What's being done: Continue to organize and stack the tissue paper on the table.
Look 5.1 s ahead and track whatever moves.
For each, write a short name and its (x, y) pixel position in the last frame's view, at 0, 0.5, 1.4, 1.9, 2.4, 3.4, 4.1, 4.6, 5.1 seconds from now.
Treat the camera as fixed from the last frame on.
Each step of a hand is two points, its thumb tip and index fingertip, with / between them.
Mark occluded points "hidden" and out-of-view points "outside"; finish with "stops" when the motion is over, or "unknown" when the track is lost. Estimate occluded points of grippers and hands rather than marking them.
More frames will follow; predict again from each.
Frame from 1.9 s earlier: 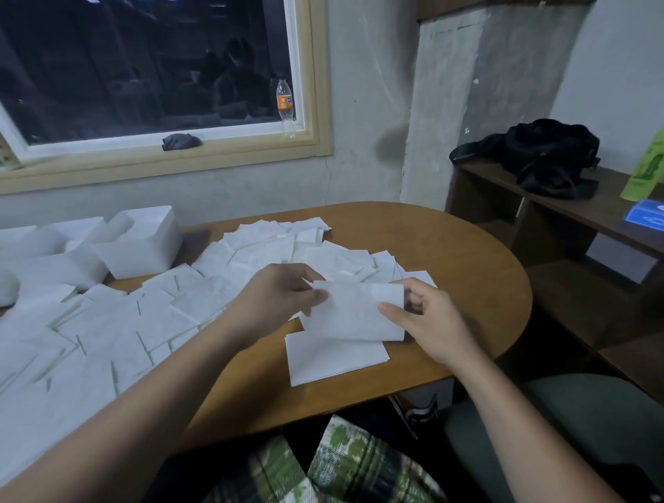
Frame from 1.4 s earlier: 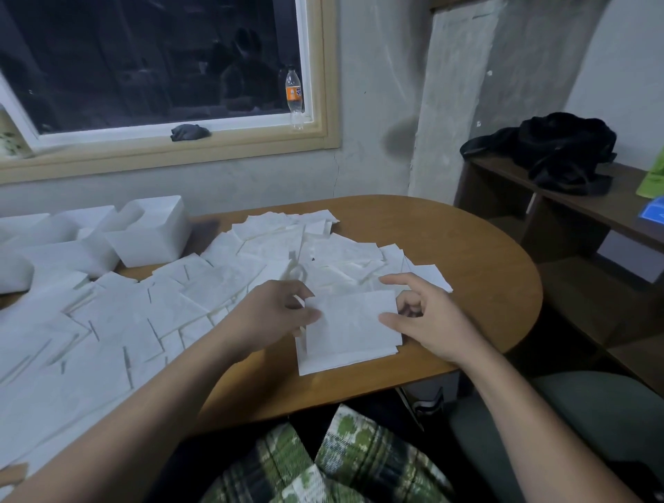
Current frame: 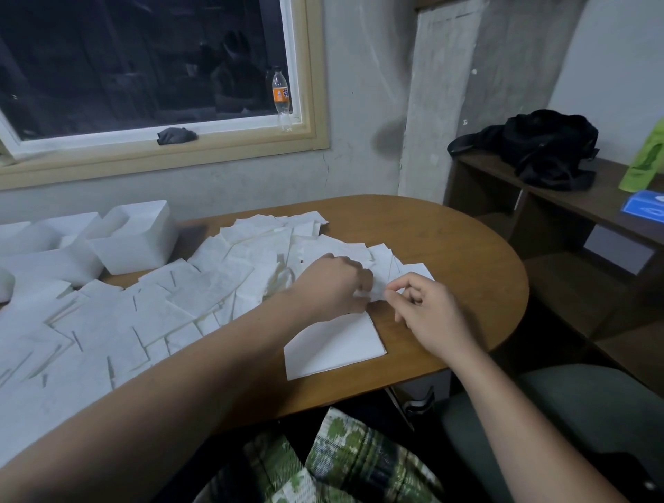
white tissue sheet: (411, 273) (411, 273) (411, 273) (408, 273) (405, 269) (337, 335) (335, 343) stops
left hand: (367, 297)/(367, 287) (364, 283)/(365, 288) (367, 280)/(368, 288) (359, 283)/(363, 287) (400, 290)/(387, 263) (308, 320)/(302, 324) (302, 329)/(294, 315) (297, 329)/(297, 320) (347, 300)/(339, 279)
right hand: (388, 294)/(389, 299) (394, 287)/(392, 294) (404, 281)/(402, 288) (424, 288)/(423, 271) (424, 272)/(422, 273) (368, 315)/(372, 302) (376, 308)/(378, 300) (389, 290)/(387, 301) (386, 292)/(388, 301)

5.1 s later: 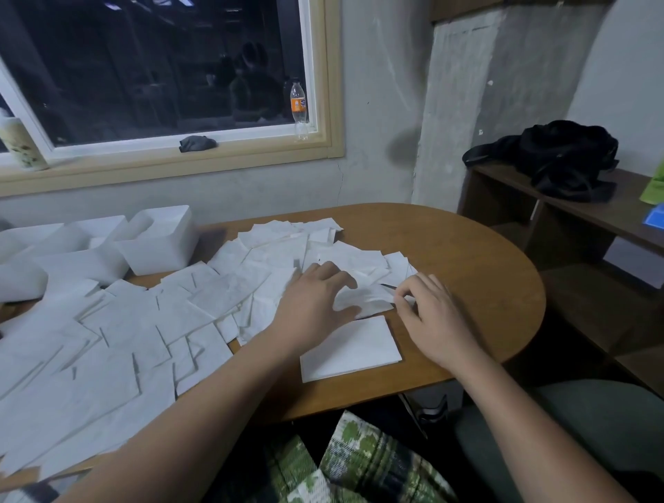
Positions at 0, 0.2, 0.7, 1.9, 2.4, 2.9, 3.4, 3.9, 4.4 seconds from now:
white tissue sheet: (366, 298) (369, 294) (380, 282) (347, 346) (348, 349) (348, 349) (348, 349) (348, 349) hidden
white tissue sheet: hidden hidden hidden (341, 283) (341, 283) (345, 281) (345, 276) (353, 318) (351, 331)
left hand: (362, 306)/(355, 285) (360, 296)/(359, 287) (356, 269)/(355, 273) (311, 308)/(309, 304) (335, 275)/(334, 261) (319, 265)/(329, 265) (317, 250)/(328, 248) (325, 295)/(329, 295) (319, 301)/(320, 293)
right hand: (401, 299)/(403, 308) (402, 300)/(405, 307) (395, 298)/(402, 294) (383, 330)/(380, 317) (388, 321)/(386, 323) (391, 321)/(389, 325) (404, 302)/(412, 285) (397, 310)/(397, 294) (393, 320)/(396, 310)

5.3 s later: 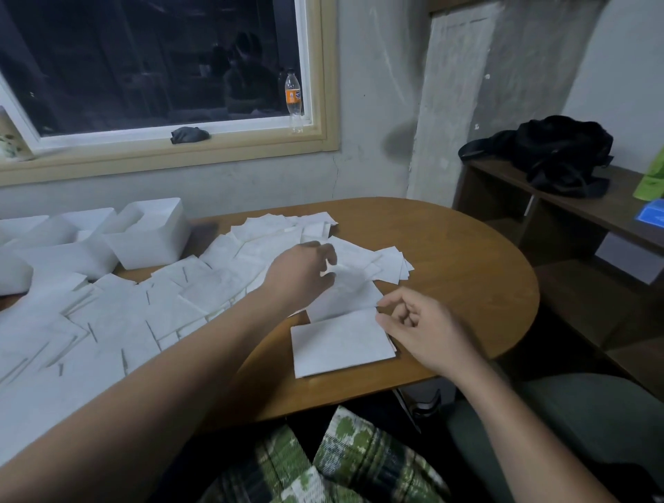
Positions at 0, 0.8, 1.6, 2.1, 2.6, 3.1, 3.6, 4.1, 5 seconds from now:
white tissue sheet: (352, 255) (365, 255) (380, 278) (351, 310) (344, 339) (344, 341) stops
white tissue sheet: hidden hidden hidden (350, 265) (350, 265) (350, 265) (350, 265) (367, 264) (376, 268)
left hand: (331, 271)/(331, 261) (351, 253)/(353, 254) (357, 243)/(353, 250) (305, 319)/(296, 331) (301, 355)/(295, 370) (296, 355)/(283, 364) (350, 281)/(346, 273) (363, 274)/(353, 270) (350, 240)/(353, 246)
right hand: (380, 317)/(382, 311) (384, 313)/(385, 310) (391, 307)/(385, 296) (388, 306)/(394, 311) (373, 314)/(378, 311) (374, 316)/(379, 302) (381, 311)/(385, 308) (383, 310)/(387, 309) (386, 301)/(393, 282)

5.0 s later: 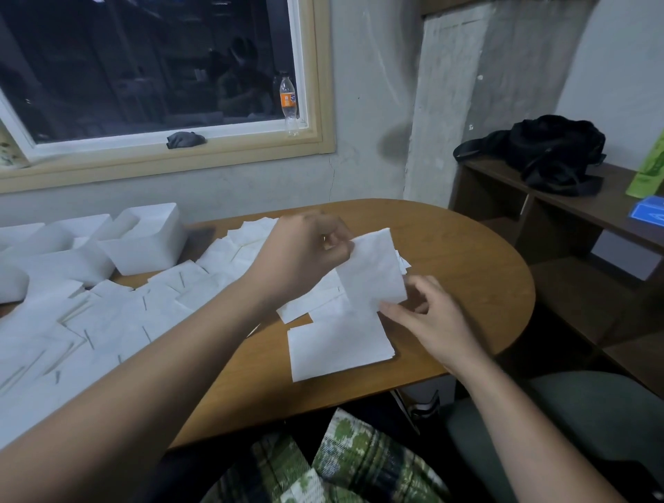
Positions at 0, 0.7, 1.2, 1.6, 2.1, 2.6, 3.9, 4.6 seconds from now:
white tissue sheet: (369, 271) (343, 321) (338, 340) (339, 344) (339, 344) (339, 344) hidden hidden
white tissue sheet: hidden (357, 265) (357, 265) (357, 265) (357, 265) (370, 262) (340, 339) (339, 344)
left hand: (345, 243)/(348, 248) (299, 331)/(284, 349) (297, 355)/(277, 368) (330, 293)/(325, 290) (344, 272)/(349, 260) (342, 260)/(341, 262) (316, 312)/(319, 317) (322, 279)/(318, 273)
right hand: (382, 303)/(388, 283) (379, 309)/(385, 308) (372, 324)/(375, 309) (375, 318)/(377, 310) (379, 315)/(381, 313) (379, 314)/(381, 312) (379, 326)/(394, 339) (379, 321)/(394, 329)

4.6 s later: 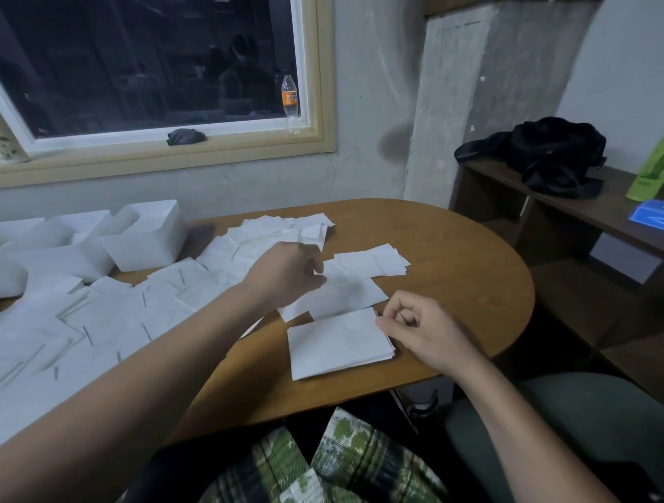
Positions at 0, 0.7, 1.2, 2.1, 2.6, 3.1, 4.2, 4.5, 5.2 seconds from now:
white tissue sheet: (348, 268) (351, 266) (355, 257) (338, 328) (340, 342) (340, 342) (340, 342) (340, 342) hidden
white tissue sheet: (379, 259) (379, 259) (379, 259) (379, 259) (379, 259) (379, 259) (380, 263) (379, 277) (341, 328)
left hand: (323, 277)/(319, 272) (320, 281)/(327, 272) (324, 251)/(329, 248) (310, 311)/(311, 313) (309, 309)/(308, 307) (341, 274)/(340, 264) (341, 246)/(343, 244) (337, 261)/(338, 261) (307, 315)/(310, 305)
right hand: (379, 320)/(394, 328) (379, 319)/(393, 329) (391, 304)/(398, 312) (376, 329)/(375, 291) (378, 324)/(377, 305) (384, 312)/(383, 313) (406, 291)/(418, 283) (395, 295)/(396, 287) (375, 331)/(376, 311)

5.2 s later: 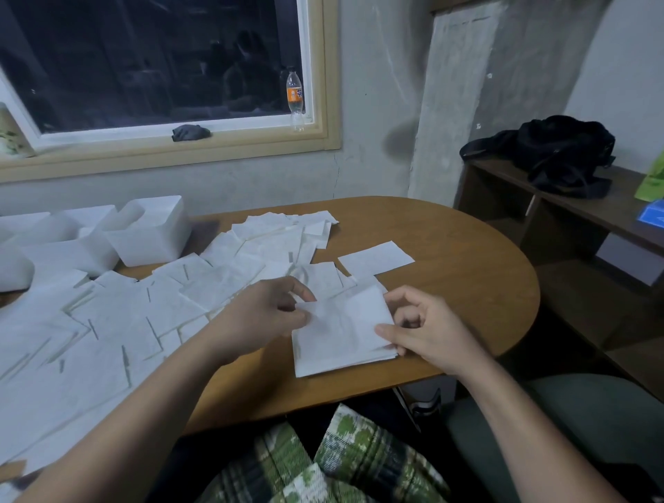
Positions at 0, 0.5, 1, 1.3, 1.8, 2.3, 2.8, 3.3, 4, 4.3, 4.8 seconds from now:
white tissue sheet: (344, 325) (344, 336) (343, 339) (343, 339) (343, 339) (343, 339) hidden hidden hidden hidden hidden
white tissue sheet: (376, 260) (376, 260) (376, 260) (376, 260) (390, 251) (397, 253) (353, 319) (344, 336) stops
white tissue sheet: (354, 291) (354, 291) (354, 291) (354, 291) (354, 291) (354, 291) (354, 291) (354, 291) (345, 293) (344, 293) (325, 270)
left hand: (311, 312)/(313, 302) (311, 321)/(308, 304) (353, 274)/(350, 265) (364, 278)/(357, 270) (357, 264)/(357, 255) (345, 244)/(352, 244) (320, 307)/(319, 293) (305, 329)/(302, 319) (287, 331)/(284, 325) (286, 329)/(285, 325) (286, 324)/(277, 312)
right hand: (378, 329)/(380, 309) (382, 324)/(377, 287) (393, 304)/(387, 298) (395, 304)/(390, 301) (398, 303)/(392, 300) (411, 284)/(431, 263) (390, 306)/(391, 294) (376, 324)/(379, 298) (380, 300)/(374, 295) (380, 292)/(383, 296) (359, 246)/(352, 246)

